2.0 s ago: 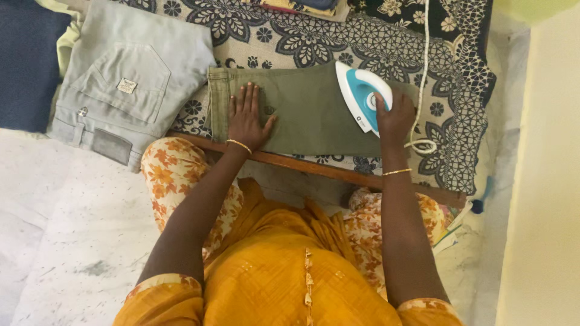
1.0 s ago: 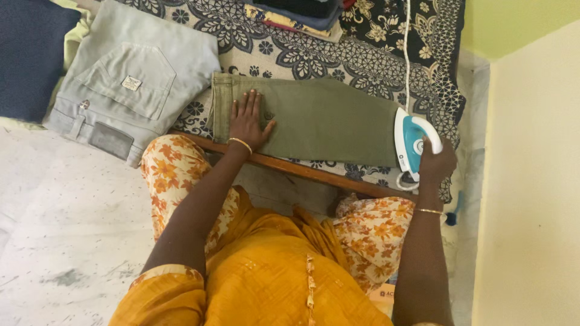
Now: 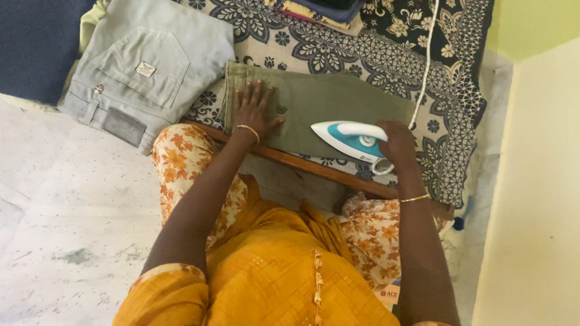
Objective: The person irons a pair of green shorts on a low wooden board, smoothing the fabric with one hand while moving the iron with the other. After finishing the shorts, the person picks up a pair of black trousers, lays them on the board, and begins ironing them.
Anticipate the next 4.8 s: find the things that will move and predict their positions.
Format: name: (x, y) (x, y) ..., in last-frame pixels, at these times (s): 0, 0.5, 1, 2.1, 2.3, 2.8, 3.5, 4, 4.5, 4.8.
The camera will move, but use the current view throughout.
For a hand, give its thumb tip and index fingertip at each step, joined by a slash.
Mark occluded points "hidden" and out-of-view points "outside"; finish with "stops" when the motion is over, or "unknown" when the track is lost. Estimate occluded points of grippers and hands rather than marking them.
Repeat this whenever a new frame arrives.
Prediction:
white and teal corded iron: (352, 140) (330, 132) (342, 139) (399, 142) (399, 138) (301, 110) (454, 161) (403, 137) (421, 132) (419, 130)
left hand: (283, 120)/(271, 86) (246, 137)/(252, 89) (274, 131)/(253, 86) (262, 139)/(255, 87) (261, 134)/(254, 87) (260, 132)/(247, 84) (261, 138)/(252, 85) (262, 135)/(252, 88) (265, 135)/(257, 89) (266, 135)/(258, 88)
right hand: (380, 140)/(376, 128) (361, 132)/(356, 118) (370, 133)/(369, 129) (425, 146)/(429, 138) (410, 141)/(425, 136) (313, 109)/(319, 90) (465, 156)/(484, 154) (413, 140)/(429, 126) (425, 138)/(448, 125) (425, 134)/(443, 123)

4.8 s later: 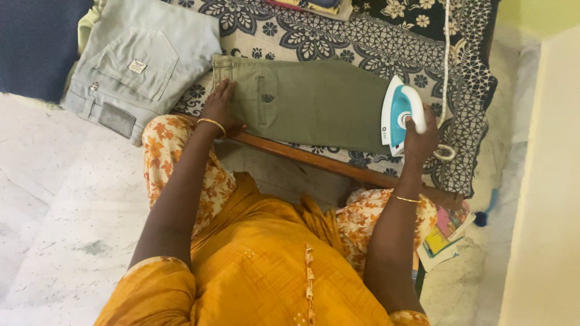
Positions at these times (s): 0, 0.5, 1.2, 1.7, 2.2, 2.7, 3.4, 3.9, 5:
white and teal corded iron: (401, 115) (387, 116) (377, 123) (367, 125) (369, 114) (363, 98) (354, 97) (340, 105) (318, 125)
left hand: (244, 127)/(233, 81) (242, 128)/(231, 84) (240, 127)/(229, 85) (238, 125)/(229, 85) (247, 129)/(235, 88) (252, 127)/(266, 97) (255, 127)/(268, 98) (255, 129)/(269, 100) (257, 132)/(271, 103)
right hand: (407, 120)/(426, 107) (395, 119)/(412, 105) (385, 126)/(403, 114) (373, 129)/(391, 116) (376, 116)/(392, 103) (372, 102)/(388, 89) (362, 98)/(378, 84) (346, 108)/(362, 94) (322, 131)/(337, 115)

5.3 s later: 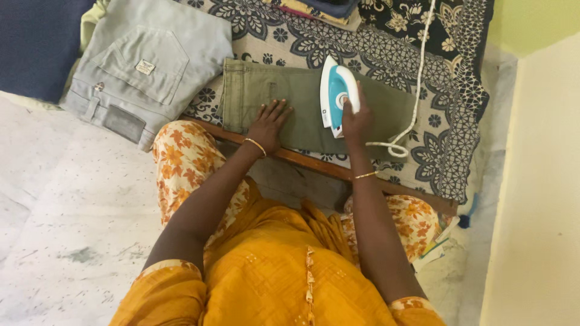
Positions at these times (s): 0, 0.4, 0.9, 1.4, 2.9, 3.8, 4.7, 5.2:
white and teal corded iron: (338, 95) (349, 127) (356, 107) (369, 95) (397, 141) (384, 119) (377, 106) (371, 97)
right hand: (345, 97)/(359, 82) (357, 132)/(371, 116) (362, 114)/(377, 96) (376, 99)/(394, 85) (402, 145)/(422, 133) (393, 123)/(412, 113) (385, 107)/(402, 95) (379, 100)/(397, 87)

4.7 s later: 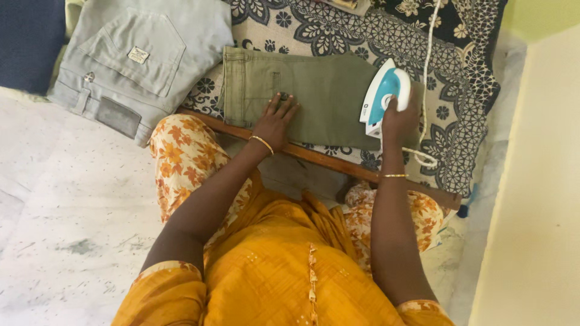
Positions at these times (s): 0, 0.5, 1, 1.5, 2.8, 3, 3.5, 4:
white and teal corded iron: (384, 97) (379, 88) (365, 98) (353, 105) (331, 105) (337, 87) (418, 128) (341, 98)
left hand: (282, 135)/(297, 104) (284, 133)/(298, 103) (285, 136)/(298, 106) (283, 135)/(298, 107) (285, 138)/(298, 108) (286, 140)/(298, 108) (285, 142)/(298, 109) (269, 107)/(252, 74)
right hand: (393, 99)/(411, 86) (386, 91)/(406, 78) (373, 103)/(389, 90) (360, 109)/(378, 95) (339, 111)/(355, 94) (347, 94)/(361, 76) (427, 136)/(448, 122) (345, 112)/(359, 93)

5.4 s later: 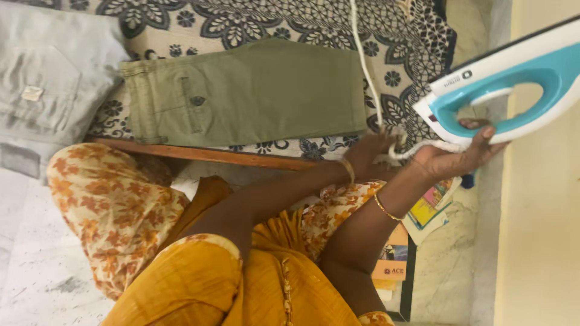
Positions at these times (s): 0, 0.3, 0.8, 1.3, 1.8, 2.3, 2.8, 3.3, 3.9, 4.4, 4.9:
white and teal corded iron: (503, 91) (423, 58) (283, 90) (279, 92) (278, 84) (285, 76) (282, 80) (274, 88) (284, 87) (285, 108) (275, 75)
left hand: (388, 167)/(402, 149) (376, 185)/(385, 170) (350, 184)/(361, 163) (212, 148)/(214, 134) (252, 115)/(249, 94) (305, 127)/(312, 116) (294, 121)/(303, 114) (290, 141)/(297, 123) (221, 132)/(218, 117) (200, 124)/(192, 105) (183, 125)/(169, 105)
right hand: (485, 126)/(512, 119) (419, 103)/(436, 82) (303, 114)/(317, 81) (303, 129)/(323, 95) (341, 146)/(341, 135) (351, 143)/(356, 136) (482, 140)/(492, 141) (358, 85)/(342, 79) (284, 86)/(310, 66) (288, 101)/(306, 91) (274, 58)/(289, 43)

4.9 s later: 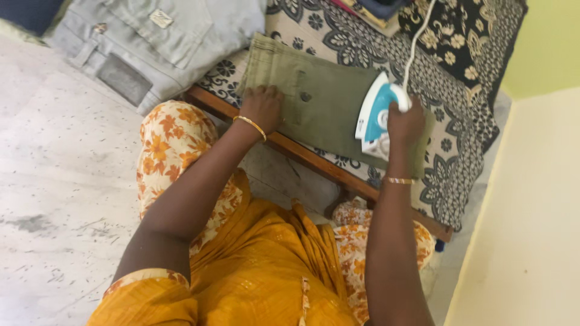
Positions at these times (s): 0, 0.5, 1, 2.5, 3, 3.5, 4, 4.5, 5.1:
white and teal corded iron: (381, 115) (356, 98) (323, 108) (451, 167) (484, 204) (500, 191) (511, 201) stops
olive green shorts: (335, 107) (335, 107) (335, 107) (335, 107) (345, 107) (345, 103) (332, 108) (339, 118) (365, 111)
left hand: (282, 121)/(278, 98) (275, 110)/(273, 92) (274, 106)/(268, 79) (267, 89)/(245, 69) (280, 69)/(277, 66) (293, 67)/(289, 61) (284, 70)/(285, 65) (259, 53)/(261, 48) (233, 35)/(239, 40)
right hand: (392, 102)/(409, 97) (374, 86)/(389, 77) (347, 104)/(358, 90) (454, 158)/(473, 158) (469, 193)/(483, 196) (460, 168)/(487, 171) (399, 147)/(421, 148) (430, 151)/(444, 138) (468, 164)/(468, 164)

